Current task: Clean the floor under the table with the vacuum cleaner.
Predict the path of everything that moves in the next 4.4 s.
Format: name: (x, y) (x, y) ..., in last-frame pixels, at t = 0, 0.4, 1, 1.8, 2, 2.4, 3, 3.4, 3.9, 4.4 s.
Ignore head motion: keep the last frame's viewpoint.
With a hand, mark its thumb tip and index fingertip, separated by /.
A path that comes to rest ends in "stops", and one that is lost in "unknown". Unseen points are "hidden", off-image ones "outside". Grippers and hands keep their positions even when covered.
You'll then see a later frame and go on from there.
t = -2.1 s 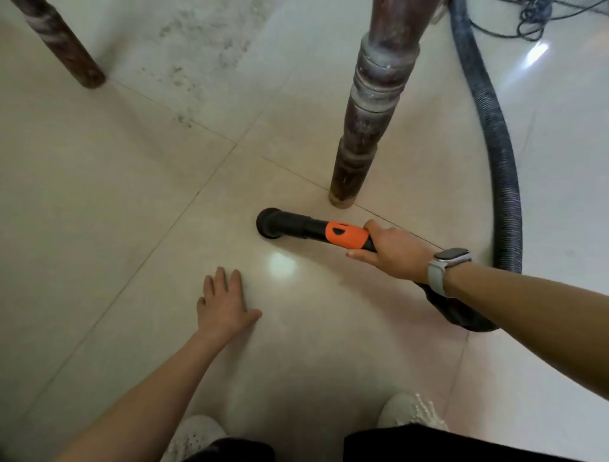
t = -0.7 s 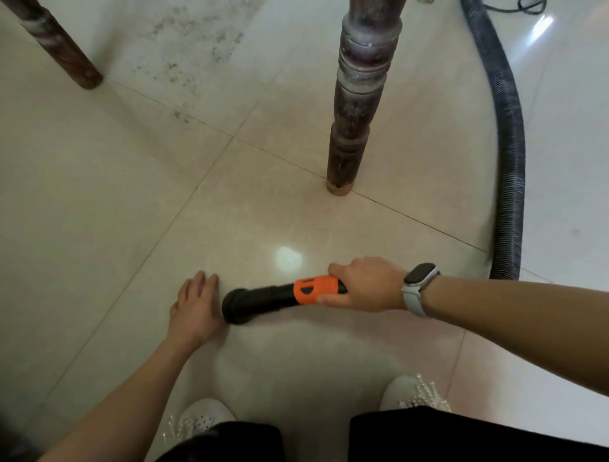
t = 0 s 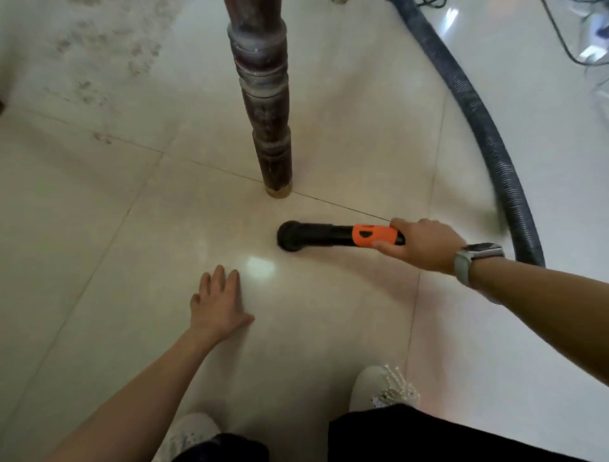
black vacuum hose with orange-collared nozzle: (374, 236) (365, 257) (377, 256) (221, 209) (186, 208) (24, 134) outside (54, 149) (138, 157) (96, 148)
left hand: (253, 312)/(232, 267) (260, 306)/(238, 262) (250, 313)/(227, 266) (206, 312)/(177, 282) (178, 273)/(165, 272) outside/(5, 128) outside (48, 138)/(51, 145) (135, 148)/(133, 157) (97, 142)/(104, 152)
right hand: (370, 243)/(393, 241) (364, 259)/(388, 260) (374, 259)/(398, 254) (217, 214)/(247, 223) (185, 215)/(211, 216) (2, 141)/(57, 131) (42, 160)/(81, 163) (79, 177)/(105, 186) (147, 183)/(167, 194) (102, 169)/(129, 182)

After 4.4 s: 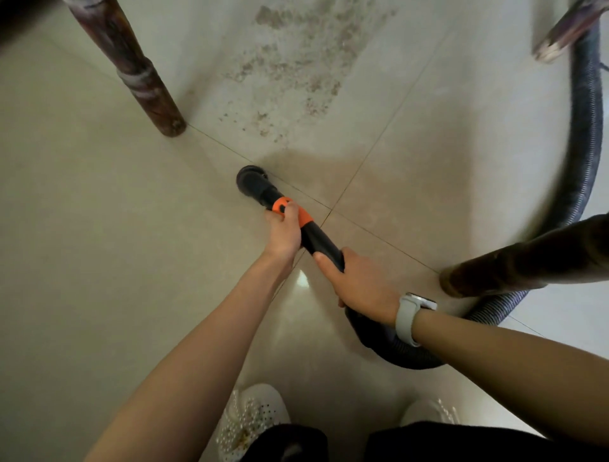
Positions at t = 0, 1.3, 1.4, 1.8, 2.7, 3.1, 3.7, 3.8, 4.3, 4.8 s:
black vacuum hose with orange-collared nozzle: (297, 214) (195, 165) (185, 161) (214, 182) (96, 254) (61, 220) (179, 259) (203, 258) (318, 228) (330, 234)
left hand: (293, 204)/(288, 207) (191, 158)/(198, 164) (183, 154)/(190, 161) (207, 174)/(207, 177) (86, 250)/(85, 252) (56, 216)/(63, 220) (166, 248)/(142, 258) (195, 246)/(168, 254) (315, 216)/(299, 215) (327, 221)/(310, 210)
right hand: (314, 252)/(329, 264) (212, 196)/(236, 200) (203, 192)/(228, 195) (226, 221)/(246, 228) (122, 276)/(155, 274) (81, 243)/(117, 246) (204, 286)/(230, 291) (233, 287)/(257, 293) (338, 261)/(352, 282) (336, 263)/(344, 262)

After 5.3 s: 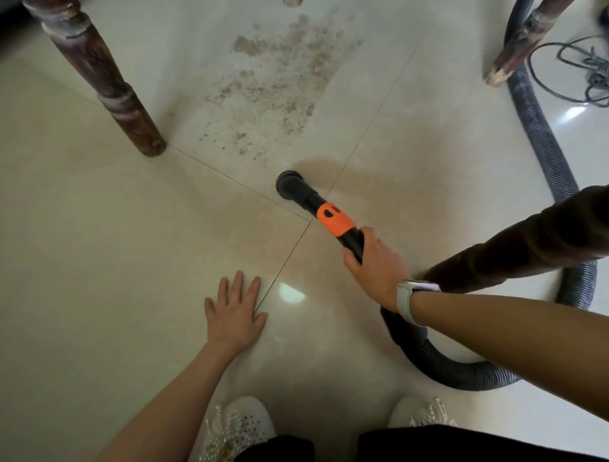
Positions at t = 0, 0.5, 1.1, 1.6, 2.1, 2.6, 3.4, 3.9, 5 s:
black vacuum hose with orange-collared nozzle: (335, 220) (311, 200) (295, 182) (297, 181) (235, 189) (180, 179) (240, 148) (254, 171) (257, 167)
left hand: (266, 308)/(255, 273) (263, 308)/(251, 269) (250, 290)/(221, 239) (252, 291)/(221, 239) (242, 289)/(207, 242) (232, 288)/(194, 242) stops
right hand: (346, 245)/(358, 238) (317, 223)/(328, 219) (299, 205)/(308, 206) (301, 204)/(305, 209) (245, 211)/(256, 200) (193, 200)/(205, 179) (244, 169)/(261, 166) (260, 195)/(276, 188) (273, 218)/(288, 216)

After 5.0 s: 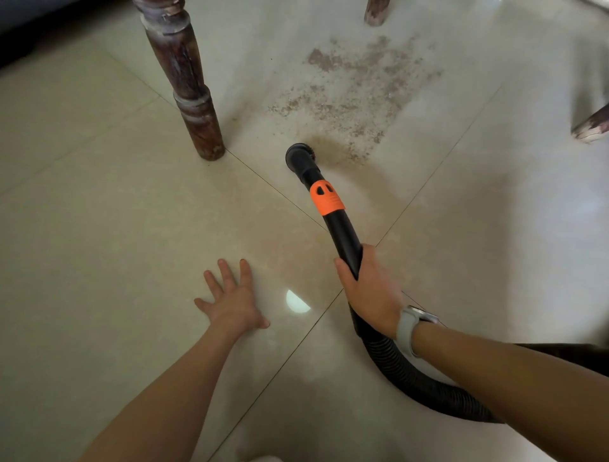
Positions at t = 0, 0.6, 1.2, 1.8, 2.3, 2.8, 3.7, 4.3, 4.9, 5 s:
black vacuum hose with orange-collared nozzle: (327, 198) (355, 211) (419, 194) (400, 185) (367, 167) (347, 160) (393, 186) (337, 158) (275, 153) (267, 157)
left hand: (269, 323)/(241, 259) (268, 322)/(240, 258) (267, 322)/(239, 258) (267, 322)/(240, 258) (268, 322)/(240, 258) (269, 321)/(241, 258) (270, 320)/(241, 257) (270, 321)/(242, 253) (270, 311)/(247, 243) (271, 310)/(247, 242)
right hand: (336, 258)/(350, 257) (363, 271)/(373, 270) (415, 246)/(414, 255) (397, 231)/(395, 244) (369, 214)/(373, 222) (352, 204)/(357, 214) (393, 236)/(398, 243) (346, 203)/(355, 212) (286, 198)/(296, 209) (278, 202)/(293, 208)

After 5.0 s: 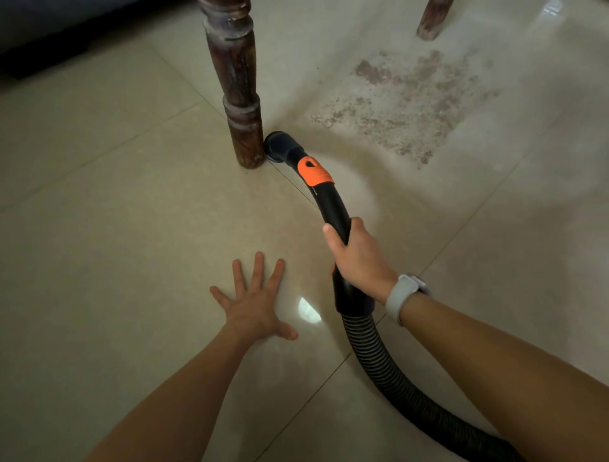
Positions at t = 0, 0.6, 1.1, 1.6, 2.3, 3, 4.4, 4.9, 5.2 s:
black vacuum hose with orange-collared nozzle: (314, 172) (304, 127) (311, 148) (328, 134) (335, 123) (374, 171) (506, 195) (492, 192) (477, 186)
left hand: (299, 335)/(279, 258) (299, 335)/(279, 257) (299, 335)/(281, 258) (300, 334)/(281, 257) (299, 335)/(280, 258) (305, 324)/(281, 257) (335, 327)/(320, 270) stops
right hand: (322, 222)/(335, 229) (314, 168)/(332, 174) (321, 197)/(342, 200) (330, 180)/(348, 186) (339, 168)/(357, 171) (377, 224)/(396, 227) (493, 235)/(479, 252) (477, 232)/(467, 251) (467, 226)/(455, 244)

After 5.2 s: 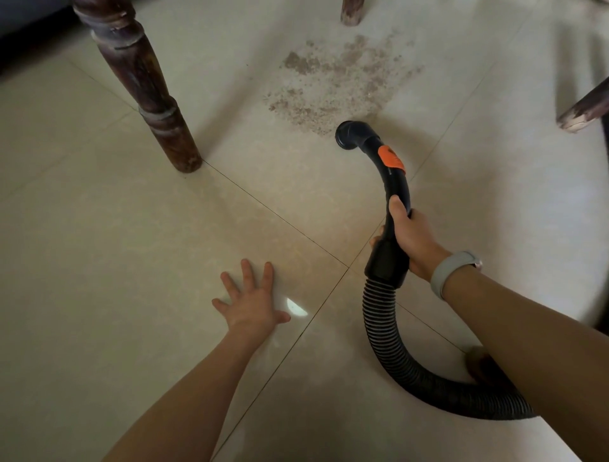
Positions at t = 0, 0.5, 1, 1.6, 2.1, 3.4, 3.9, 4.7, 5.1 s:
black vacuum hose with orange-collared nozzle: (390, 159) (367, 152) (343, 139) (313, 123) (289, 101) (205, 118) (205, 130) (245, 104) (247, 110)
left hand: (290, 312)/(267, 260) (291, 313)/(268, 257) (293, 314)/(270, 249) (293, 315)/(271, 246) (291, 314)/(271, 245) (237, 214)/(233, 221) (255, 219)/(250, 224) (287, 182)/(279, 194) (302, 230)/(294, 220)
right hand: (387, 198)/(382, 216) (366, 191)/(365, 208) (344, 176)/(346, 193) (316, 161)/(321, 176) (291, 133)/(301, 152) (229, 154)/(249, 165) (223, 172)/(231, 183) (253, 142)/(260, 152) (251, 154)/(257, 159)

